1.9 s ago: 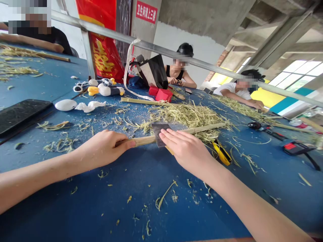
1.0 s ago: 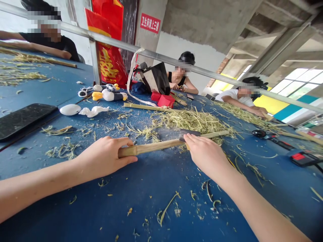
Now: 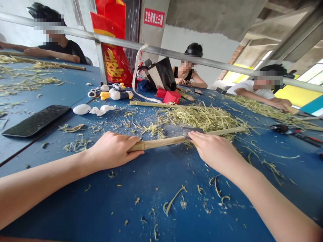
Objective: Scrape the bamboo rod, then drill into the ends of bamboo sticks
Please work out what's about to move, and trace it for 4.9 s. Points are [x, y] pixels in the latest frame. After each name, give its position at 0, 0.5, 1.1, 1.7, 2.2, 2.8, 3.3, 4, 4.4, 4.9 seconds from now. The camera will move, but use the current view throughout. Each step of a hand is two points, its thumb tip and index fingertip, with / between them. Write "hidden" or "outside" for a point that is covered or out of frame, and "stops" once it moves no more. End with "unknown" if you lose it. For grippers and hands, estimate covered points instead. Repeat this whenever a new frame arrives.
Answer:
pale scraped bamboo stick: [178, 140] [180, 139] [189, 138] [183, 141] [173, 138] [171, 138] [172, 138] [180, 138] stops
dark folded sandpaper: [193, 134] [190, 132] [174, 130] [172, 131] hidden hidden hidden [147, 133] [154, 132] [154, 132]
left hand: [141, 151]/[135, 145] [145, 145]/[136, 144] [156, 142]/[153, 139] [154, 142]/[149, 137] [142, 138]/[138, 134] stops
right hand: [196, 142]/[187, 134] [194, 139]/[185, 132] [192, 137]/[182, 132] [178, 143]/[179, 135] [168, 141]/[170, 134] [165, 140]/[167, 132] [162, 142]/[164, 133] [153, 144]/[155, 135] [159, 142]/[161, 134] [161, 143]/[163, 134]

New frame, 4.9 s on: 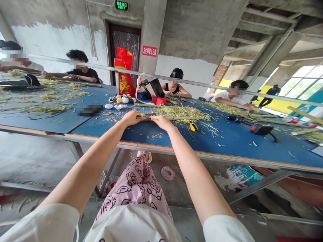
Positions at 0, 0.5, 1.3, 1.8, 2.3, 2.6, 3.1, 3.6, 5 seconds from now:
dark folded sandpaper: [150, 116] hidden hidden hidden [171, 110] [169, 112] [169, 112] [168, 112] hidden
left hand: [143, 119]/[142, 119] [143, 119]/[142, 119] [145, 117]/[142, 117] [146, 120]/[142, 117] [140, 113]/[138, 109] [144, 118]/[138, 115] [143, 112]/[140, 112] [144, 111]/[141, 114] [139, 108]/[136, 113]

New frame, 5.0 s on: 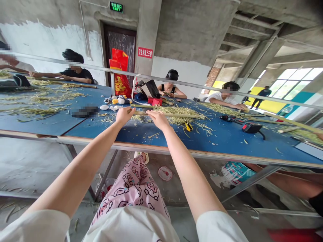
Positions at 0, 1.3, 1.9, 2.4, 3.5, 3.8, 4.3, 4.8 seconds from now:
left hand: [135, 109]/[133, 114] [132, 115]/[135, 112] [126, 113]/[127, 106] [136, 115]/[128, 103] [131, 109]/[130, 109] stops

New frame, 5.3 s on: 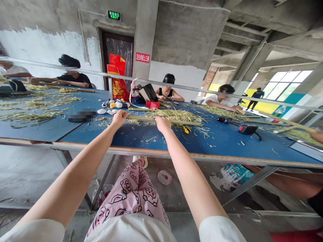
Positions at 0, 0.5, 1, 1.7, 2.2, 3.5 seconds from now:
pale scraped bamboo stick: [160, 120] [161, 120] [160, 118] [159, 117] [158, 118] [155, 117]
dark folded sandpaper: hidden hidden [163, 116] [163, 115] hidden [150, 119]
left hand: [127, 115]/[127, 114] [125, 114]/[127, 115] [131, 114]/[128, 116] [130, 110]/[127, 114] [127, 112]/[125, 118] [125, 109]/[123, 107]

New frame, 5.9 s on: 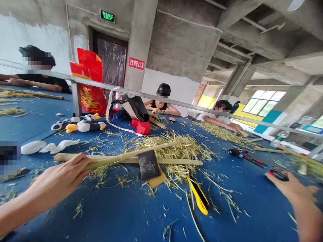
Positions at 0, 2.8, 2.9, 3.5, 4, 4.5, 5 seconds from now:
green bamboo stick: [129, 155] [118, 141] [118, 142] [110, 142] [92, 134] [115, 166] [106, 192]
blue and red cordless drill: hidden hidden hidden [262, 164] [207, 158] [223, 174] [215, 166]
left hand: [87, 171]/[94, 167] [80, 156]/[83, 151] [80, 156]/[84, 151] [76, 154]/[81, 148] [68, 152]/[69, 149] [79, 171]/[80, 170] [83, 160]/[93, 153]

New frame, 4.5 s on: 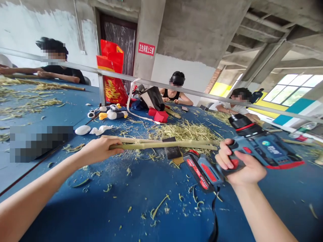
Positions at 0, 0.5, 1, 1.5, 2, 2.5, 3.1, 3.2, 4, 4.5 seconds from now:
pale scraped bamboo stick: [151, 142] [159, 144] [163, 132] [149, 132] stops
green bamboo stick: [159, 145] [158, 159] [158, 159] [158, 159] [158, 159] [134, 158] [106, 174] [107, 172] [99, 169] [97, 168]
dark folded sandpaper: [172, 149] [172, 149] [172, 149] [173, 147] [164, 133] hidden hidden hidden hidden hidden
blue and red cordless drill: [240, 158] [235, 152] [230, 149] [235, 149] [236, 151] [245, 147] [238, 154] [234, 152] [220, 166] [216, 164]
left hand: [124, 149]/[121, 149] [123, 142]/[127, 137] [123, 124]/[123, 125] [169, 147]/[163, 140] [156, 125]/[155, 117] [142, 155]/[147, 151] [142, 164]/[139, 157] [156, 163]/[152, 156] [151, 158]/[152, 159] [151, 158]/[152, 158]
right hand: [232, 151]/[227, 145] [226, 144]/[220, 139] [220, 146]/[216, 141] [230, 144]/[228, 138] [230, 143]/[227, 138] [238, 138]/[232, 137] [220, 145]/[216, 146] [215, 145]/[211, 146] [202, 165]/[204, 168] [198, 164]/[199, 166]

